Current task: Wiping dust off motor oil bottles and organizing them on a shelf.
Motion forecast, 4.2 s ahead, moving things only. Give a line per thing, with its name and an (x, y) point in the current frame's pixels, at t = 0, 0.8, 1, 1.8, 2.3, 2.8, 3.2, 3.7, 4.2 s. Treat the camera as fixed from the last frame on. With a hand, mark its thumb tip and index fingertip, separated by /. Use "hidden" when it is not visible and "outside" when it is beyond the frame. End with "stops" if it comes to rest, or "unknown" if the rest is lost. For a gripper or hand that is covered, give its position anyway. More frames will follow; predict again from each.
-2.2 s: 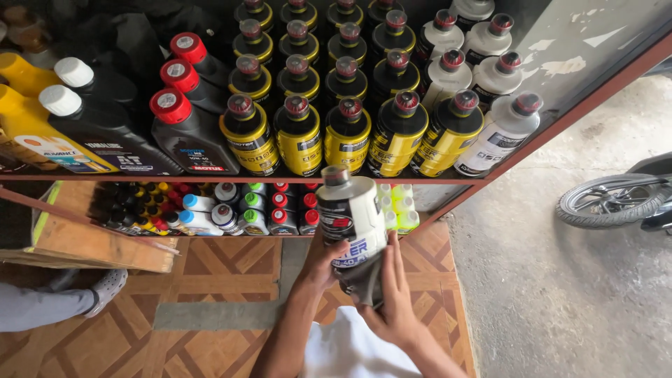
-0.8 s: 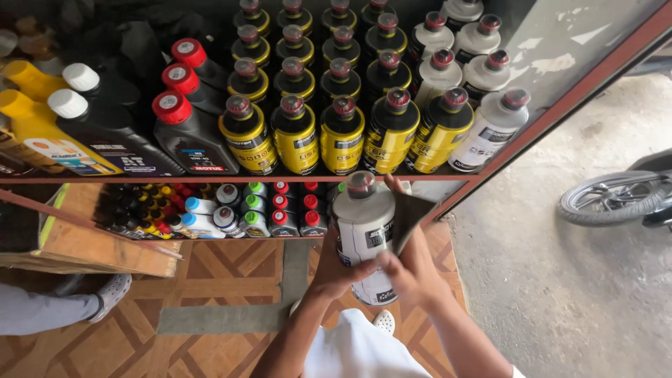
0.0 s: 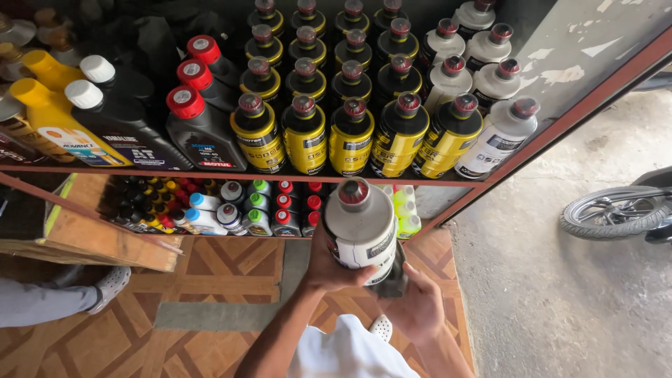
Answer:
white oil bottle with red cap: (362, 231) (371, 238) (379, 241) (373, 243) (375, 251) (391, 249) (418, 258) (424, 272) (402, 284)
dark gray cloth: (394, 277) (403, 224) (385, 195) (409, 235) (402, 210) (432, 238) (442, 211) (462, 228) (426, 250)
left hand: (370, 268)/(350, 202) (380, 275)/(363, 211) (381, 283)/(372, 216) (382, 279)/(364, 215) (379, 293)/(369, 228) (402, 287)/(385, 223) (418, 296)/(411, 228) (428, 310)/(418, 241) (405, 317)/(395, 247)
right hand: (407, 265)/(379, 249) (395, 254)/(388, 214) (400, 244)/(381, 204) (405, 265)/(396, 215) (402, 233)/(388, 229) (416, 264)/(413, 243) (446, 268)/(428, 213) (448, 280)/(445, 238) (431, 279)/(420, 252)

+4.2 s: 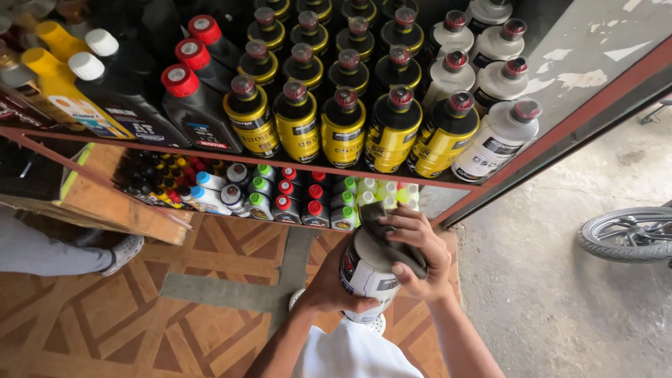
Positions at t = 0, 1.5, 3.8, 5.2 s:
white oil bottle with red cap: (372, 271) (315, 213) outside outside
dark gray cloth: (391, 237) (383, 238) outside hidden
left hand: (369, 302)/(370, 234) (305, 251)/(308, 189) outside (436, 29)/outside
right hand: (391, 267)/(385, 240) (381, 230)/(380, 207) outside (452, 13)/outside

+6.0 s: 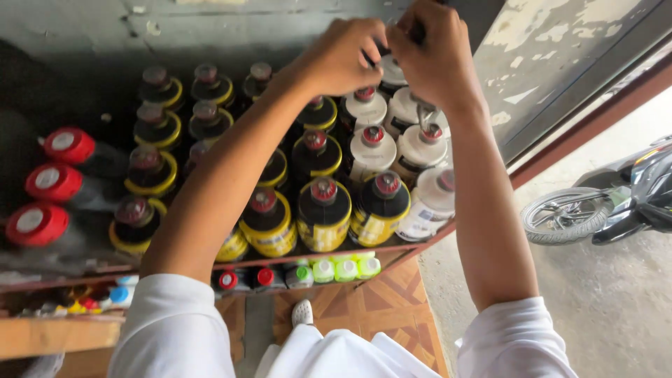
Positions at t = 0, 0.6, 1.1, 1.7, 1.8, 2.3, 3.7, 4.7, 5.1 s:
white oil bottle with red cap: (430, 205) (430, 205) (424, 214) (424, 210) (422, 210) (450, 193) (329, 285) (298, 304) (305, 289)
dark gray cloth: (418, 37) (465, 263) hidden hidden hidden hidden (362, 320) (309, 362) (301, 328)
left hand: (374, 77)/(382, 52) (435, 234)/(423, 172) (406, 221)/(410, 137) (405, 207)/(402, 139) (398, 204)/(398, 140) (416, 218)/(410, 130) (328, 329)/(327, 281) (279, 339)/(307, 288) (283, 316)/(304, 277)
right hand: (399, 38)/(403, 38) (450, 252)/(458, 231) (419, 214)/(442, 151) (408, 212)/(437, 168) (408, 215)/(436, 171) (435, 196)/(465, 150) outside/(337, 354) outside/(291, 374) outside/(286, 348)

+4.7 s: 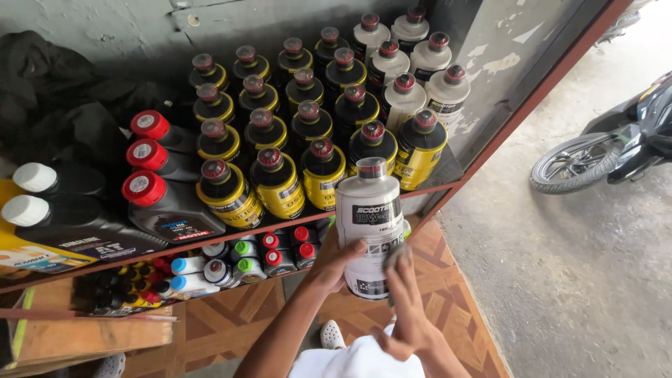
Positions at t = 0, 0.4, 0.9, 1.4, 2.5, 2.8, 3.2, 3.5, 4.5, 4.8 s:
white oil bottle with red cap: (370, 229) (370, 221) (415, 228) (454, 227) (444, 232) (434, 233) (434, 230) (438, 233) (423, 229) (445, 225)
dark gray cloth: (396, 260) (378, 243) (461, 207) (510, 228) (494, 203) (461, 234) (473, 191) (481, 180) (466, 273) (476, 263)
left hand: (364, 250)/(373, 218) (360, 238)/(366, 214) (422, 239)/(397, 212) (464, 244)/(436, 215) (439, 248)/(435, 223) (429, 248)/(423, 224) (444, 241)/(429, 221) (446, 242)/(424, 221) (409, 245)/(415, 225) (441, 237)/(418, 203)
right hand: (375, 327)/(385, 267) (371, 311)/(370, 258) (430, 304)/(452, 227) (486, 318)/(505, 244) (477, 276)/(491, 212) (444, 299)/(453, 250) (445, 273)/(459, 214) (453, 265)/(466, 201) (429, 295)/(460, 227) (420, 293)/(466, 222)

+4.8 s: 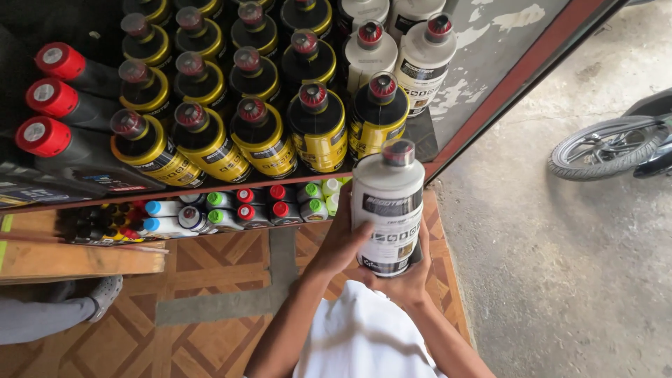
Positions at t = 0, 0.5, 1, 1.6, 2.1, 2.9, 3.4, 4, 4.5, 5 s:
white oil bottle with red cap: (387, 210) (392, 212) (370, 215) (371, 222) (373, 214) (360, 226) (355, 225) (372, 221) (358, 219) (363, 235)
dark gray cloth: (414, 256) (423, 231) (403, 205) (403, 268) (401, 267) (392, 227) (391, 282) (401, 272) (373, 200) (392, 171)
left hand: (373, 225)/(367, 181) (397, 236)/(366, 169) (357, 226)/(361, 194) (356, 245)/(370, 203) (386, 245)/(355, 180) (350, 246)/(354, 210) (336, 244)/(356, 211) (386, 257)/(354, 182) (362, 233)/(357, 199) (350, 245)/(361, 212)
right hand: (347, 279)/(414, 209) (393, 272)/(425, 185) (383, 287)/(394, 219) (356, 289)/(400, 221) (345, 269)/(414, 221) (377, 280)/(392, 200) (351, 305)/(391, 225) (344, 283)/(411, 221) (356, 293)/(364, 226) (374, 286)/(376, 202)

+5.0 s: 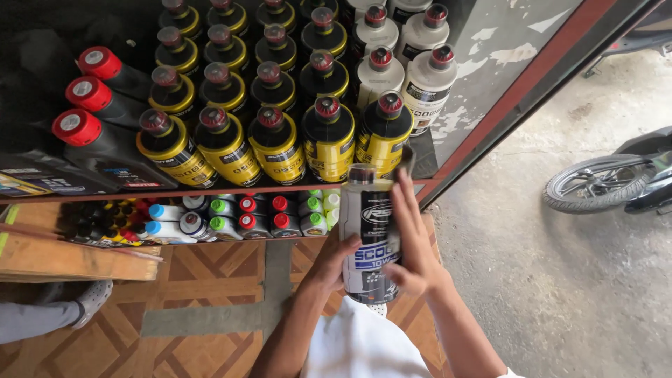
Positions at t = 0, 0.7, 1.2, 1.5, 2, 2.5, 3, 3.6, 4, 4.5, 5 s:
white oil bottle with red cap: (370, 235) (390, 224) (378, 234) (366, 218) (374, 212) (382, 227) (380, 229) (394, 261) (395, 262) (383, 261) (387, 258)
dark gray cloth: (403, 168) (411, 276) (417, 173) (410, 266) (411, 262) (424, 239) (423, 219) (433, 234) (405, 206) (416, 225) (428, 254)
left hand: (357, 242)/(368, 215) (385, 253)/(376, 184) (380, 251)/(374, 214) (368, 246)/(360, 198) (390, 251)/(362, 182) (393, 267)/(385, 201) (394, 273)/(381, 203) (391, 299)/(394, 225) (384, 300)/(398, 237) (376, 292)/(386, 227) (363, 287)/(391, 238)
right hand: (381, 273)/(386, 195) (361, 289)/(412, 231) (391, 282)/(412, 186) (401, 284)/(403, 220) (437, 255)/(396, 235) (419, 241)/(412, 209) (395, 264)/(392, 231) (448, 244)/(412, 223) (426, 228)/(393, 192) (409, 239)/(404, 227) (406, 282)/(392, 207)

